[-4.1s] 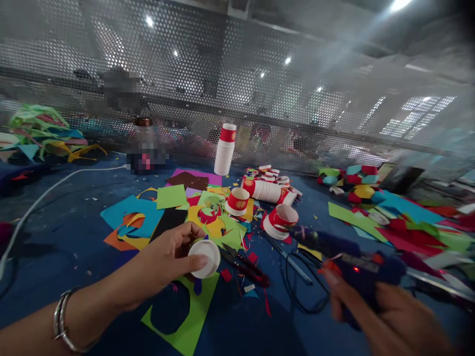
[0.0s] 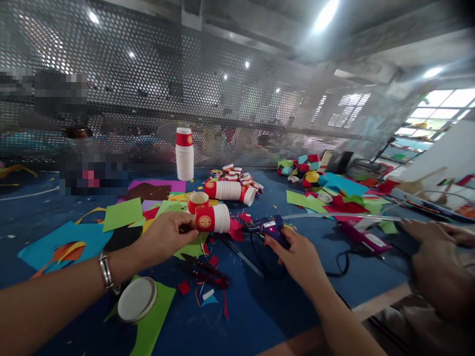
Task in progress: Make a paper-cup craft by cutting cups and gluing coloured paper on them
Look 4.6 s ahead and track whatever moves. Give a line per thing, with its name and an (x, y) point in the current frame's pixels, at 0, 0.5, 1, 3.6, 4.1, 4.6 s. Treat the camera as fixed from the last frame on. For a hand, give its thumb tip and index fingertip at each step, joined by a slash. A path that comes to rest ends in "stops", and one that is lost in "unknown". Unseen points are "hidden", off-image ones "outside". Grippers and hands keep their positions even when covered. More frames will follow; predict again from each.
blue hot glue gun: (271, 230) (298, 228) (299, 227) (267, 214) hidden hidden
short stack of red paper cups: (212, 219) (221, 213) (253, 210) hidden hidden hidden
long stack of red paper cups: (229, 191) (229, 191) (229, 191) (237, 200) stops
left hand: (199, 232)/(197, 238) (205, 225)/(203, 230) (238, 218)/(238, 220) (217, 198)/(234, 181) (230, 191)/(231, 185) (230, 196)/(231, 191)
right hand: (268, 235)/(279, 246) (288, 231)/(292, 242) (288, 230)/(292, 240) (266, 214)/(271, 216) (255, 200)/(257, 197) (248, 200)/(250, 197)

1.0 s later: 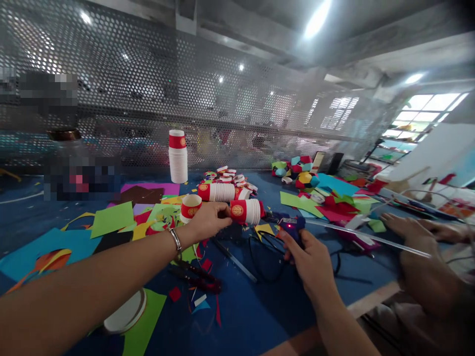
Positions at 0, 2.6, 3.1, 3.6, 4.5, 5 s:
white paper cup bottom: (125, 311) (125, 311) (125, 311) (125, 311) (121, 310) (129, 279)
blue hot glue gun: (291, 227) (260, 215) hidden hidden (249, 225) (249, 225)
long stack of red paper cups: (222, 192) (230, 202) (230, 199) (231, 201) (220, 203) (220, 203)
left hand: (230, 220)/(231, 222) (210, 201)/(226, 183) (223, 193)/(224, 187) (223, 198)/(225, 193) (120, 339)/(136, 283) (120, 295)/(146, 264)
right hand: (280, 231)/(285, 241) (258, 215)/(263, 217) (248, 201)/(250, 198) (241, 201)/(243, 199) (162, 247)/(172, 255) (143, 267)/(149, 273)

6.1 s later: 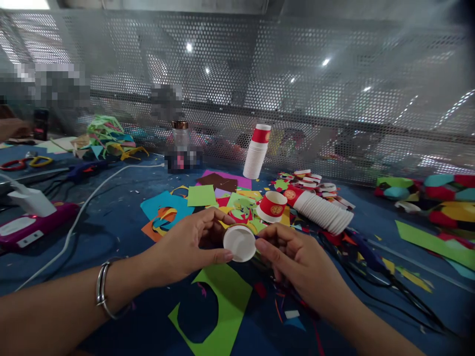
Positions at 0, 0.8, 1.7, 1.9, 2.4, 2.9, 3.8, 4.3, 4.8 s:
white paper cup bottom: (240, 243) (235, 235) (242, 253) (242, 252) (240, 258) (233, 286) (234, 285) (231, 288) (231, 288)
clear pen with black tip: (350, 301) (350, 301) (350, 301) (350, 301) (350, 301) (350, 301) (350, 301) (286, 318) (296, 282)
left hand: (237, 258)/(237, 227) (229, 242)/(227, 211) (235, 241)/(230, 225) (232, 233)/(225, 237) (236, 248)/(229, 224) (232, 270)/(230, 246) (236, 313)/(242, 264) (242, 266)/(263, 263) (238, 253)/(245, 252)
right hand: (254, 242)/(256, 247) (268, 233)/(270, 246) (252, 249)/(253, 257) (252, 248)/(255, 257) (248, 254)/(252, 261) (279, 225)/(285, 238) (316, 258)/(311, 257) (266, 259)/(269, 260) (246, 266)/(241, 241)

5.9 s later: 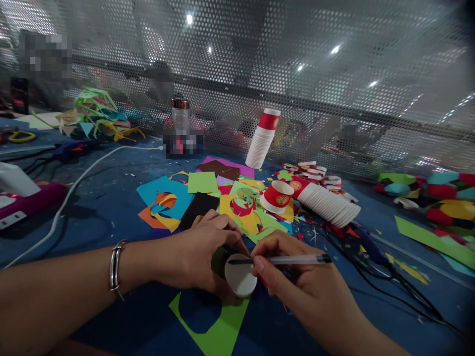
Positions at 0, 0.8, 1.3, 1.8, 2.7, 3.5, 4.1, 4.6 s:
white paper cup bottom: (240, 275) (239, 275) (234, 274) (229, 275) (220, 277) (226, 271) (232, 269) (232, 267)
clear pen with black tip: (282, 260) (287, 264) (290, 267) (271, 270) (261, 268) (253, 243) (279, 251) (272, 255)
left hand: (237, 306)/(246, 261) (235, 308)/(246, 262) (232, 307)/(240, 262) (226, 308)/(234, 259) (217, 314)/(227, 262) (223, 302)/(229, 256) (228, 298)/(236, 256) (230, 296)/(235, 257)
right hand: (256, 258)/(255, 268) (265, 257)/(269, 280) (260, 257)/(263, 279) (241, 256)/(239, 271) (236, 256)/(244, 280) (231, 240)/(229, 257) (254, 241)/(251, 259) (246, 246)/(244, 263)

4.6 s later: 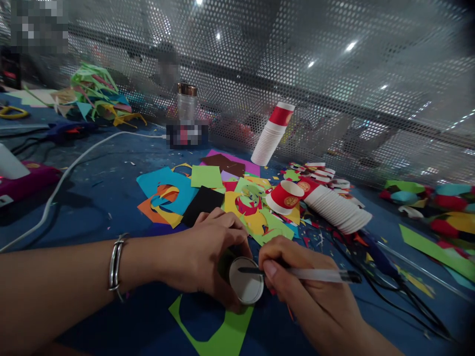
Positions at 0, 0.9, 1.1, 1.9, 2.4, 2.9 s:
clear pen with black tip: (301, 274) (305, 276) (306, 270) (304, 259) (300, 266) (298, 273)
right hand: (268, 260)/(265, 280) (274, 262)/(271, 288) (277, 260)/(276, 285) (278, 247)/(276, 269) (269, 252)/(265, 270) (267, 260)/(263, 281)

